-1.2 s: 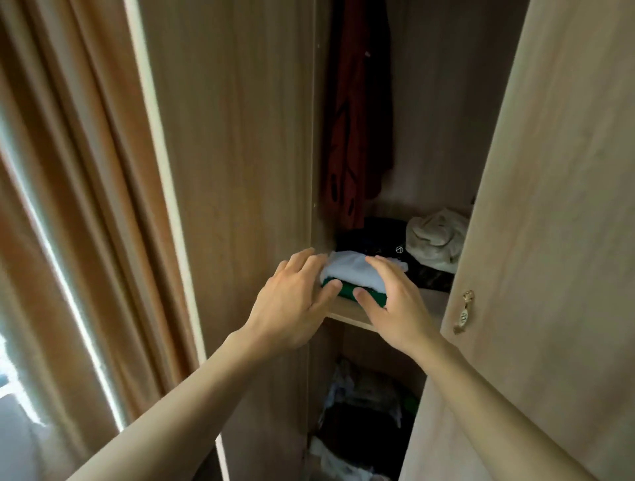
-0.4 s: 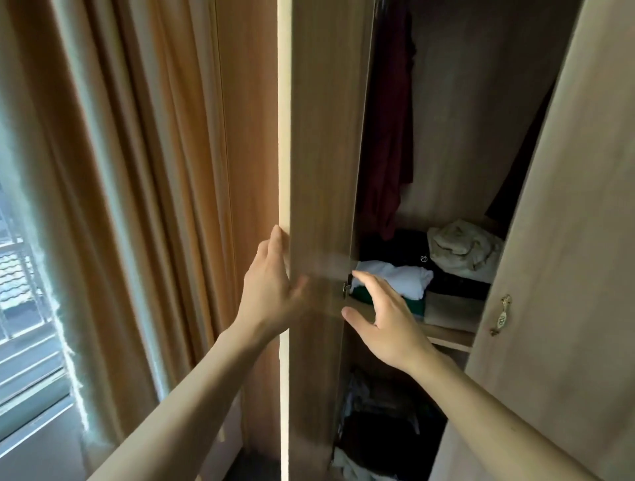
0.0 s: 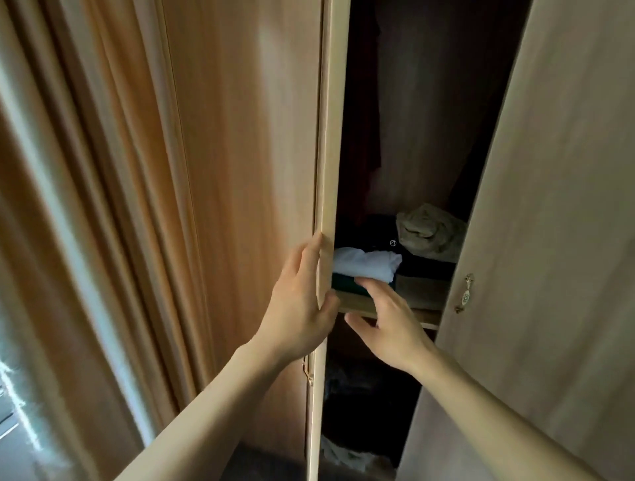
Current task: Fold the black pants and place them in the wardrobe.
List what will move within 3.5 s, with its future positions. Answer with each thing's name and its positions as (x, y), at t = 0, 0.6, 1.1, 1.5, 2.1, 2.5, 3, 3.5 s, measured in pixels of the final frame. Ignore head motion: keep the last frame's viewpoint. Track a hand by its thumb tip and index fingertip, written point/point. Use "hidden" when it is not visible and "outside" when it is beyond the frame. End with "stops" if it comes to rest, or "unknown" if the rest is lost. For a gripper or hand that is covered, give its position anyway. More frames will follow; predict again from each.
light wooden wardrobe door: (324, 228) (381, 225) (402, 208) (396, 204) (386, 192) (380, 186) (381, 180) (380, 190)
light wooden wardrobe door: (554, 253) (554, 253) (604, 236) (574, 228) (563, 208) (559, 201) (562, 197) (552, 204)
left hand: (336, 289)/(324, 234) (423, 295)/(430, 246) (458, 279)/(470, 234) (447, 275)/(463, 235) (437, 263)/(455, 230) (438, 259)/(452, 226) (437, 256)/(451, 224) (448, 238)/(442, 211)
right hand: (345, 311)/(355, 275) (423, 300)/(432, 261) (463, 275)/(469, 258) (479, 267)/(491, 250) (483, 236)/(501, 224) (471, 245)/(499, 221) (475, 250)/(499, 220) (504, 255)/(520, 231)

